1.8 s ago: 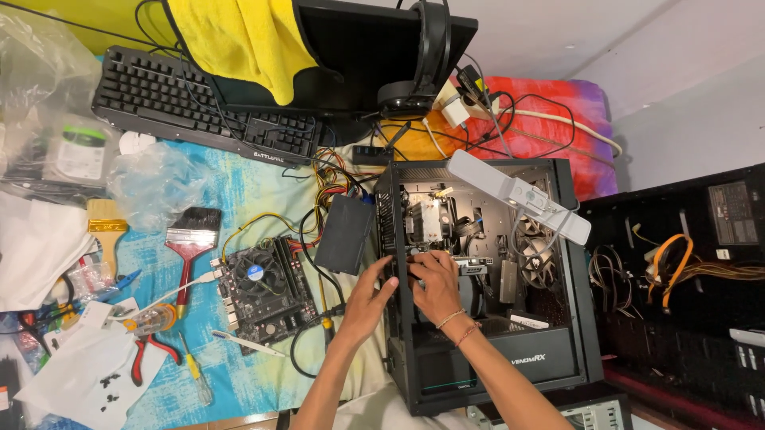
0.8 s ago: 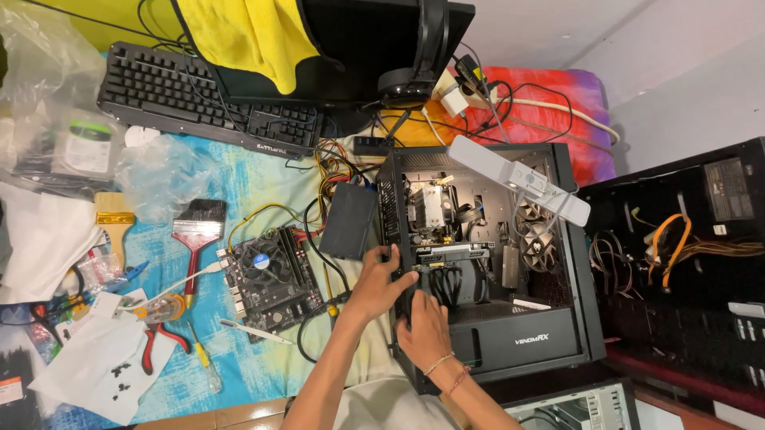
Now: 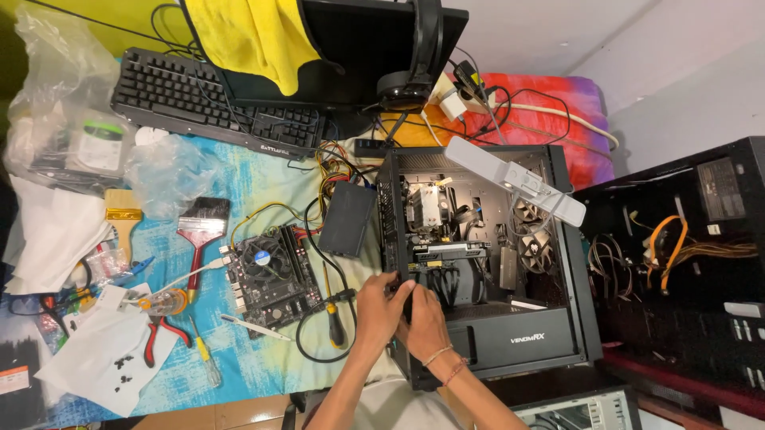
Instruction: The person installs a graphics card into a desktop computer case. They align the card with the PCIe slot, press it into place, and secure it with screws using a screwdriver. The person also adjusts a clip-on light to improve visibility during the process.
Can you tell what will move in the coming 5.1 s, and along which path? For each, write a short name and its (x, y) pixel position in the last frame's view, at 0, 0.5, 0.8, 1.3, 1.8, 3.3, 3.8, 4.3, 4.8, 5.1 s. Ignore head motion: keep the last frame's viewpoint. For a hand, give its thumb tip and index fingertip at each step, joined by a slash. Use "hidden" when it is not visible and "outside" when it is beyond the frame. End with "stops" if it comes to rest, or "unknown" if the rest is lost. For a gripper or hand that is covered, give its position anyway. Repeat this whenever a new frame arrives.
yellow and black screwdriver: (332, 312) (332, 312) (332, 312) (332, 312) hidden (333, 367) (236, 369) (184, 366) stops
left hand: (413, 281)/(395, 271) (397, 295)/(397, 283) (397, 295)/(399, 314) (383, 304)/(388, 301) (297, 372)/(306, 370) (300, 332)/(310, 328) (170, 363)/(181, 352) (111, 401)/(107, 395) (100, 383)/(101, 377) (98, 376)/(99, 373)
right hand: (394, 309)/(405, 304) (402, 310)/(412, 287) (430, 285)/(426, 305) (402, 302)/(404, 290) (291, 356)/(304, 370) (333, 402)/(323, 392) (208, 398)/(228, 398) (156, 395)/(167, 398) stops

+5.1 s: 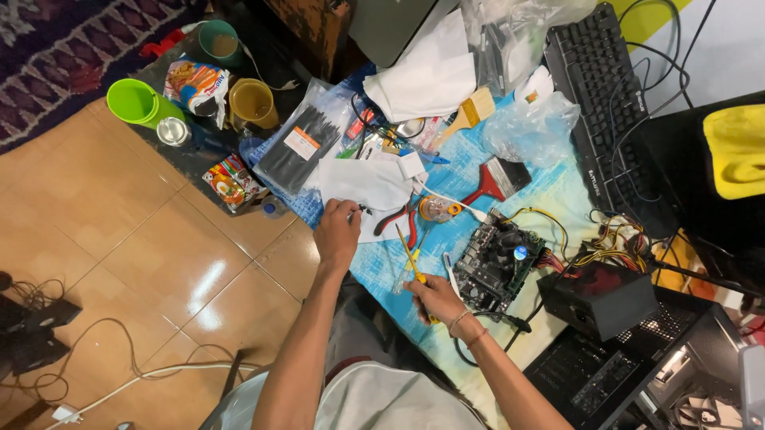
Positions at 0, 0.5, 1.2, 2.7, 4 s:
yellow and black screwdriver: (420, 277) (421, 275) (425, 276) (448, 296) outside
small black screw: hidden hidden hidden (425, 258) (663, 406)
left hand: (359, 215)/(358, 212) (363, 215)/(364, 212) (369, 215)/(370, 213) (419, 253)/(423, 250) (660, 414)/(655, 408)
right hand: (408, 284)/(412, 297) (408, 281)/(416, 293) (412, 281)/(419, 294) (455, 297)/(460, 329) outside

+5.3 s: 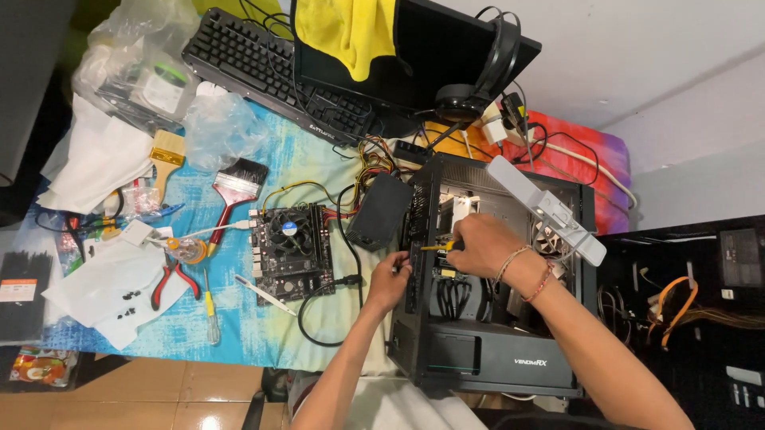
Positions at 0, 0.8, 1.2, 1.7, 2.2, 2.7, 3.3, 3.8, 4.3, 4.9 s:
yellow and black screwdriver: (447, 246) (435, 245) (431, 245) (433, 245) (428, 249) (431, 247) (432, 252) (438, 248) (431, 251) (433, 251)
left hand: (408, 266)/(406, 255) (475, 305)/(475, 295) (452, 276)/(458, 270) (451, 269)/(457, 281) (459, 249)/(463, 263) (466, 247)/(467, 260) (472, 248)/(471, 259) (477, 253)/(475, 260) (482, 256)/(479, 260) (486, 263)/(483, 263)
right hand: (454, 257)/(462, 249) (440, 253)/(452, 246) (436, 246)/(445, 240) (445, 251)/(448, 241) (437, 243)/(447, 237) (443, 249)/(450, 238) (437, 246)/(455, 248) (441, 234)/(467, 243) (441, 249)/(461, 251) (444, 265)/(452, 239)

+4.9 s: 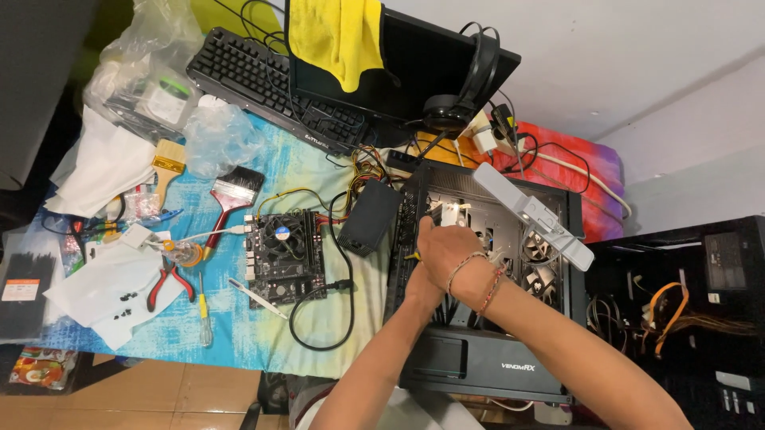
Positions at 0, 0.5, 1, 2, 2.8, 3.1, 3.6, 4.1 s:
yellow and black screwdriver: (416, 254) (417, 255) (437, 248) (433, 243) (433, 248) (437, 253) (435, 249) (419, 254)
left hand: (469, 267)/(465, 267) (426, 284)/(416, 282) (422, 258)/(427, 250) (429, 258)/(436, 243) (431, 259)/(432, 232) (423, 263)/(428, 229) (394, 278)/(395, 249) (395, 277)/(395, 253)
right hand: (427, 268)/(435, 243) (421, 236)/(442, 220) (434, 257)/(439, 245) (426, 246)/(440, 247) (422, 251)/(444, 251) (429, 260)/(431, 245) (418, 246)/(449, 251) (424, 259)/(435, 246)

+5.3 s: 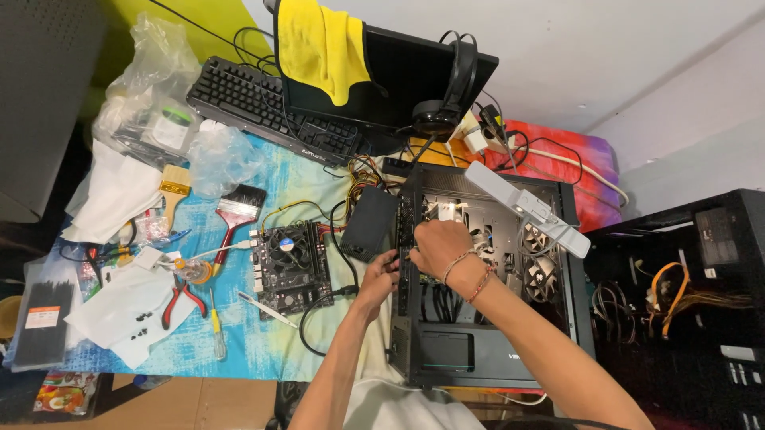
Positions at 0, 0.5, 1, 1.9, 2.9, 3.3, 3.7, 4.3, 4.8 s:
yellow and black screwdriver: (414, 248) (413, 255) (411, 255) (419, 252) (209, 323) (181, 316) (185, 312) (206, 301) (319, 292)
small black screw: hidden hidden hidden hidden hidden hidden hidden (143, 282) (256, 258)
left hand: (397, 277)/(393, 253) (398, 278)/(393, 253) (398, 276)/(393, 253) (398, 273)/(392, 254) (187, 338)/(186, 324) (139, 318)/(140, 314) (134, 316)/(131, 315) (136, 286)/(139, 275) (252, 260)/(256, 251)
right hand: (413, 250)/(433, 248) (420, 249)/(440, 252) (423, 248)/(433, 251) (424, 252)/(440, 254) (206, 341)/(217, 341) (176, 331)/(185, 340) (178, 326)/(188, 334) (199, 314)/(211, 315) (309, 300)/(325, 307)

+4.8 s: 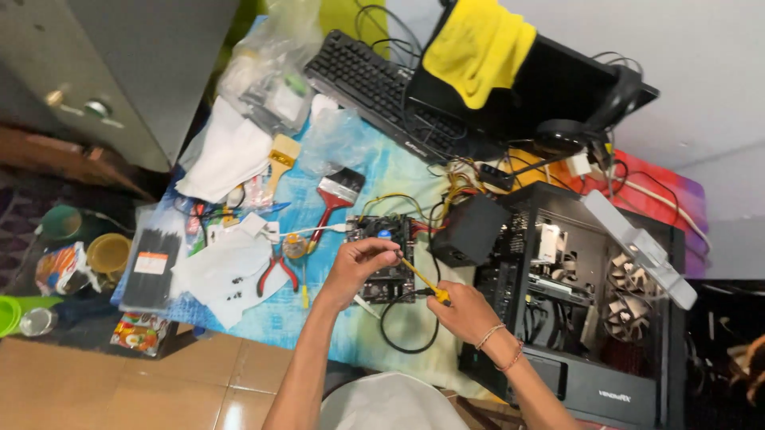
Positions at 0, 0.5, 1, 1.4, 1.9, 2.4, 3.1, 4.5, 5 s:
yellow and black screwdriver: (440, 294) (477, 318) (367, 317) (380, 306) (493, 320) (584, 326) (541, 268) hidden hidden
small black screw: (398, 252) (435, 278) (303, 305) (318, 290) (456, 277) (527, 289) hidden hidden hidden
left hand: (396, 254)/(397, 244) (430, 272)/(432, 266) (295, 305)/(300, 297) (310, 287)/(317, 279) (453, 275)/(454, 273) (526, 284)/(527, 285) (505, 284)/(510, 263) (511, 267)/(512, 260) (507, 267)/(508, 261)
right hand: (430, 300)/(444, 310) (463, 323)/(480, 334) (357, 333)/(368, 318) (371, 317)/(386, 313) (484, 320)/(497, 332) (586, 334)/(581, 333) (549, 268)/(558, 271) (545, 265)/(549, 274) (547, 262)/(552, 272)

